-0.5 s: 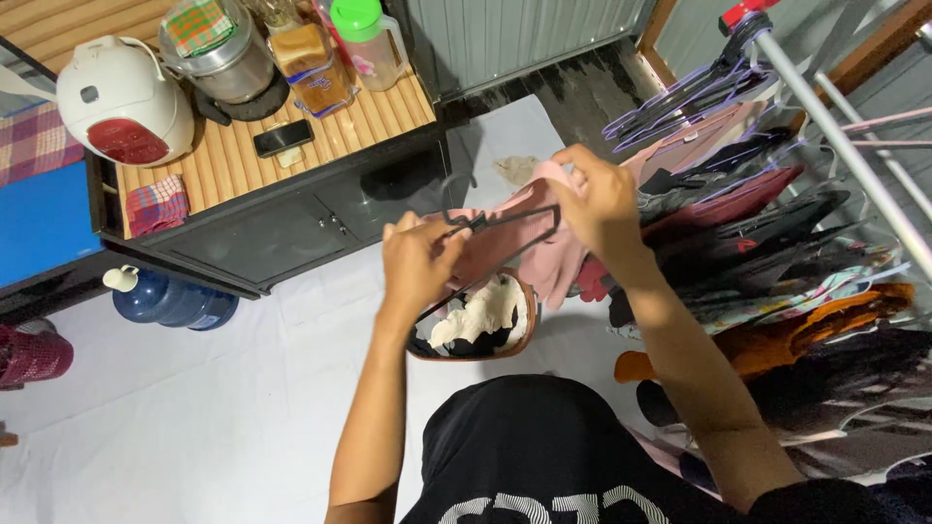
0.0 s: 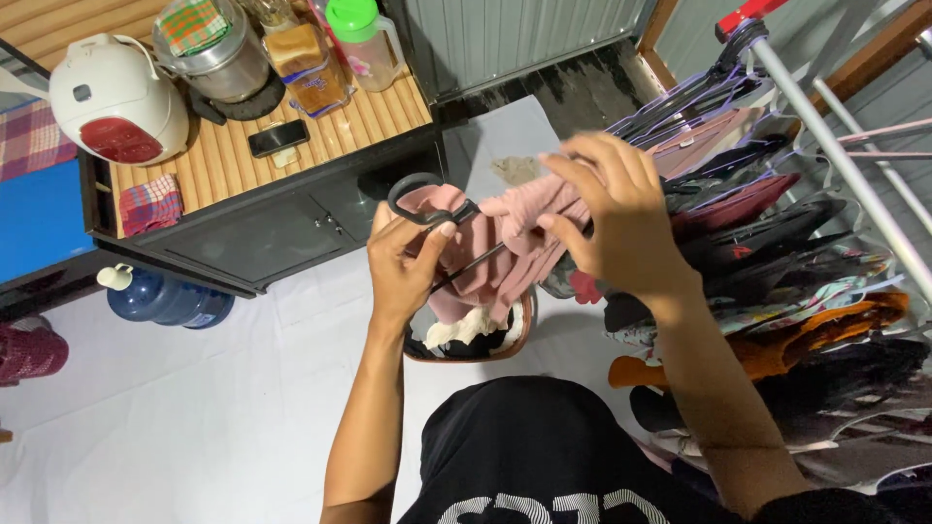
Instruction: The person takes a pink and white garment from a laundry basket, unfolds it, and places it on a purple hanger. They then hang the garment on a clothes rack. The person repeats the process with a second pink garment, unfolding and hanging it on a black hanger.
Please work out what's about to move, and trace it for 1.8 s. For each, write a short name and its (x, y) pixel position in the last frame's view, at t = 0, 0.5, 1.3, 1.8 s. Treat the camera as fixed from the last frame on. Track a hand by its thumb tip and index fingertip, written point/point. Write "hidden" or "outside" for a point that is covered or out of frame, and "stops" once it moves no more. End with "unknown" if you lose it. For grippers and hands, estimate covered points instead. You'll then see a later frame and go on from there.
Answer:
pink ribbed top: (507, 245) (522, 241) (555, 236) (530, 254)
black plastic hanger: (466, 233) (520, 182) (546, 173) (541, 181)
left hand: (454, 224)/(453, 229) (399, 229)/(397, 204) (409, 196)/(423, 192) (412, 221)/(418, 223)
right hand: (537, 216)/(547, 163) (602, 163)/(603, 165) (630, 176)/(627, 172) (634, 183)/(629, 186)

